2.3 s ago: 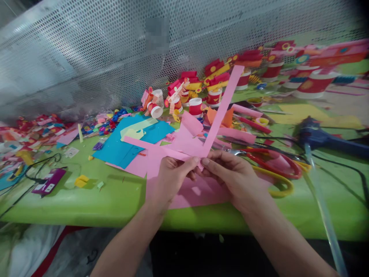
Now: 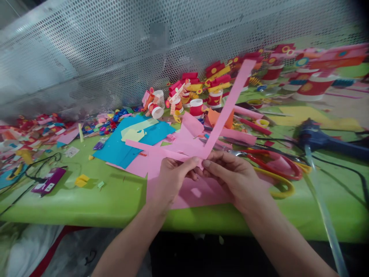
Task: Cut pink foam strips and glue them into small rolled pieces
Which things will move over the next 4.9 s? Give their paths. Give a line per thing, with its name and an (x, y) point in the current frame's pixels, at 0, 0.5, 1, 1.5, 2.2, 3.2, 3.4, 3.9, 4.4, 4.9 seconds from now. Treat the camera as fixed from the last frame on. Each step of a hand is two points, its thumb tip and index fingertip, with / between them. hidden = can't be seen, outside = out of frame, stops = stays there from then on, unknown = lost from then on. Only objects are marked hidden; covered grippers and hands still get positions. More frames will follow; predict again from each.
joined pink foam strips: (202, 158) (201, 160) (203, 163) (202, 160) (207, 161) (193, 151) stops
left hand: (202, 157)/(203, 165) (200, 155)/(203, 167) (204, 160)/(203, 161) (203, 158)/(203, 160) (209, 163)/(210, 160) (190, 147)/(189, 148) (190, 147)/(188, 149) (191, 146)/(191, 149) (192, 147)/(193, 150) (194, 147)/(195, 152)
right hand: (202, 161)/(205, 161) (204, 162)/(204, 160) (205, 163)/(201, 160) (206, 158)/(204, 157) (207, 157)/(208, 160) (197, 156)/(196, 165) (195, 156)/(195, 163) (196, 150)/(194, 153) (198, 152)/(196, 155) (199, 153)/(198, 158)

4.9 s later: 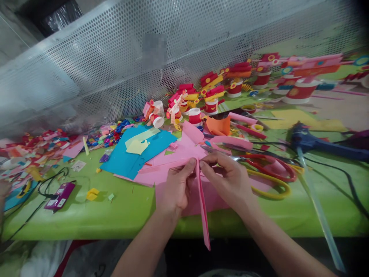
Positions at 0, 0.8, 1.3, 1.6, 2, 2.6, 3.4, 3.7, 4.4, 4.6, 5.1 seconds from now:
left hand: (197, 158)/(198, 161) (206, 165)/(207, 160) (197, 159)/(202, 167) (198, 159)/(203, 164) (196, 158)/(200, 169) (200, 160)/(202, 157) (194, 157)/(196, 159) (194, 157)/(196, 159) (196, 158)/(199, 161) (196, 158)/(199, 157) (201, 161)/(201, 154)
right hand: (202, 163)/(201, 168) (203, 159)/(203, 163) (203, 157)/(205, 161) (202, 157)/(204, 162) (202, 157)/(203, 161) (202, 159)/(202, 165) (197, 163)/(196, 161) (195, 164)/(198, 160) (199, 162)/(200, 165) stops

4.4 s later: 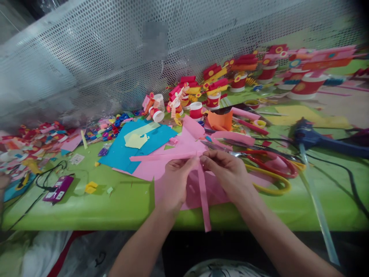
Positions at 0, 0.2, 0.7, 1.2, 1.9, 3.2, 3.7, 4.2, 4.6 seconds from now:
left hand: (197, 153)/(200, 156) (197, 153)/(200, 152) (201, 155)/(202, 149) (199, 158)/(203, 155) (197, 154)/(200, 155) (191, 153)/(196, 164) (197, 154)/(194, 154) stops
right hand: (199, 157)/(200, 159) (198, 159)/(200, 160) (201, 154)/(202, 161) (200, 156)/(201, 160) (200, 155)/(200, 161) (200, 158)/(202, 168) (197, 161)/(197, 166) (198, 160)/(199, 167) (195, 161)/(197, 163)

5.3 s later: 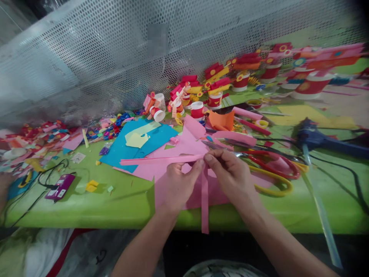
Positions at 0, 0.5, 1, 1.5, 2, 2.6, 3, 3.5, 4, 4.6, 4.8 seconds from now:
joined pink foam strips: (204, 158) (203, 160) (200, 157) (203, 159) (203, 161) (198, 159) (200, 159) (201, 160) (199, 161) (195, 164) (197, 165)
left hand: (202, 159)/(206, 158) (205, 161)/(210, 160) (201, 158)/(203, 160) (198, 157)/(197, 156) (199, 155)/(202, 162) (195, 154)/(197, 163) (197, 159)/(199, 164) (196, 158)/(198, 160) (197, 159)/(197, 155) (197, 160)/(196, 166) (197, 162)/(195, 166)

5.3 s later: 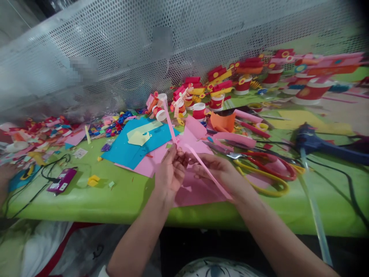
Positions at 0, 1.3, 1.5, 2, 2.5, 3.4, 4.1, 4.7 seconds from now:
joined pink foam strips: (182, 151) (201, 158) (200, 156) (200, 160) (197, 163) (198, 163) (201, 164) (203, 161)
left hand: (176, 142)/(175, 150) (201, 155)/(202, 160) (198, 153)/(200, 158) (198, 159)/(201, 161) (195, 159)/(200, 165) (198, 161)/(199, 161) (200, 162)/(201, 162) (204, 163)/(205, 163)
right hand: (193, 167)/(190, 160) (198, 159)/(200, 164) (199, 158)/(200, 162) (200, 162)/(201, 163) (199, 165)/(200, 162) (200, 165)/(200, 160) (202, 164)/(202, 167) (206, 159)/(207, 162)

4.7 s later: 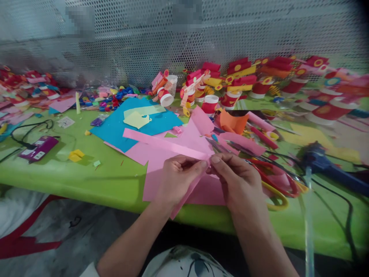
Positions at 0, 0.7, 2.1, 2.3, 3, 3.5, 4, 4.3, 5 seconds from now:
joined pink foam strips: (208, 159) (206, 160) (201, 160) (202, 161) (201, 160) (203, 160) (203, 163) (203, 163) (199, 159)
left hand: (210, 161)/(209, 161) (207, 160)/(208, 159) (201, 154)/(206, 159) (202, 155)/(204, 162) (200, 155)/(202, 161) (195, 160)/(199, 162) (205, 161)/(200, 162) (204, 160)/(203, 163) (195, 154)/(194, 161)
right hand: (212, 158)/(212, 160) (209, 159)/(209, 161) (202, 162)/(203, 166) (202, 161)/(201, 158) (202, 161)/(202, 167) (205, 158)/(206, 165) (205, 161)/(205, 167) (205, 160)/(205, 166) (197, 170)/(198, 161)

